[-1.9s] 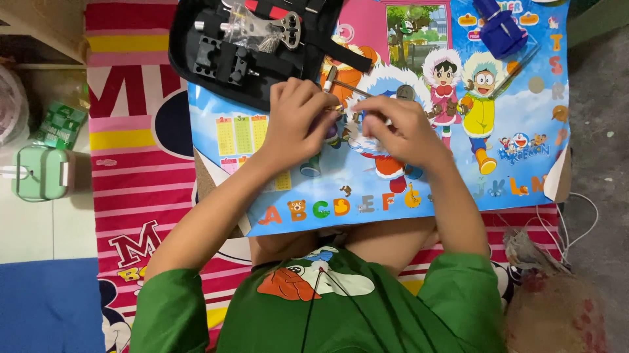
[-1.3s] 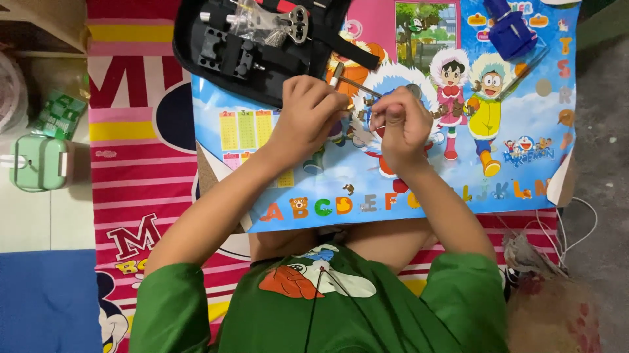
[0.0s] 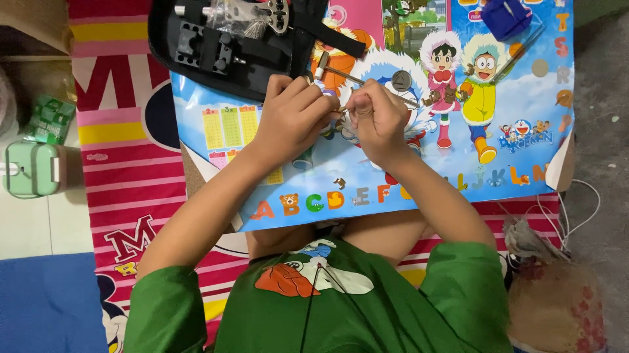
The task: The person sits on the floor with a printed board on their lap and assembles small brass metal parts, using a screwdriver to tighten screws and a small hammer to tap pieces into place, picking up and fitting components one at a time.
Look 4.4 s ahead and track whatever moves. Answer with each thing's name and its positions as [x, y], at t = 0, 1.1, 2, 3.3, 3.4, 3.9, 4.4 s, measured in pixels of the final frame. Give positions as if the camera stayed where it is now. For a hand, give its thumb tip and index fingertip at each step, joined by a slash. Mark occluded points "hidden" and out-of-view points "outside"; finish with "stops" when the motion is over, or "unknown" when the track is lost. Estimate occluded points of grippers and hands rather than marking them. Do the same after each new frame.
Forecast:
gold watch case: [339, 116] [334, 115] [335, 118] hidden hidden [331, 130] [334, 126]
left hand: [343, 106]/[337, 106] [326, 87]/[323, 109] [338, 104]/[319, 118] [341, 153]/[336, 151] [347, 156]/[335, 161] [337, 137]/[328, 115] [331, 118]/[323, 120]
right hand: [361, 94]/[350, 109] [350, 97]/[349, 115] [323, 132]/[333, 137] [330, 133]/[323, 139] [335, 131]/[336, 151] [351, 137]/[339, 149] [344, 129]/[334, 145]

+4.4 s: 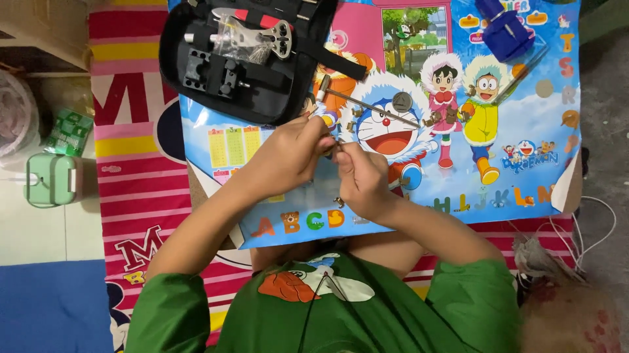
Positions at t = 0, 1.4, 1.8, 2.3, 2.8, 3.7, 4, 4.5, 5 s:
gold watch case: [335, 146] [351, 200] [349, 205] [353, 213] [363, 220] [370, 223] [368, 231] [375, 238] [369, 246]
small thin metal screwdriver: hidden [362, 195] [362, 200] [365, 211] [373, 214] [380, 218] [381, 232] [389, 231] [382, 235]
left hand: [332, 138]/[324, 139] [353, 183]/[345, 198] [351, 193]/[337, 209] [360, 205]/[342, 218] [372, 211]/[346, 222] [380, 219]/[357, 224] [371, 224]/[350, 225] [377, 229]/[358, 235] [378, 235]/[348, 243]
right hand: [344, 149]/[335, 163] [364, 196]/[365, 204] [370, 202]/[370, 214] [371, 211]/[368, 218] [382, 214]/[373, 234] [381, 231]/[372, 234] [386, 238]/[374, 241] [395, 238]/[382, 245] [388, 238]/[384, 247]

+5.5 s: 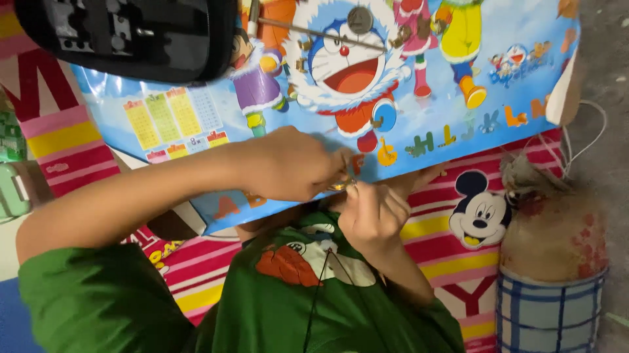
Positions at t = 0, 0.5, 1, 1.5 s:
gold watch case: [340, 183] [327, 161] [294, 140] [254, 115]
small thin metal screwdriver: [352, 178] [344, 167] [349, 149] [353, 134]
left hand: [334, 181]/[318, 173] [326, 147]/[316, 159] [242, 100]/[247, 88] [247, 113]/[240, 128]
right hand: [355, 184]/[355, 188] [348, 171]/[346, 170] [368, 175]/[358, 185] [347, 134]/[360, 123]

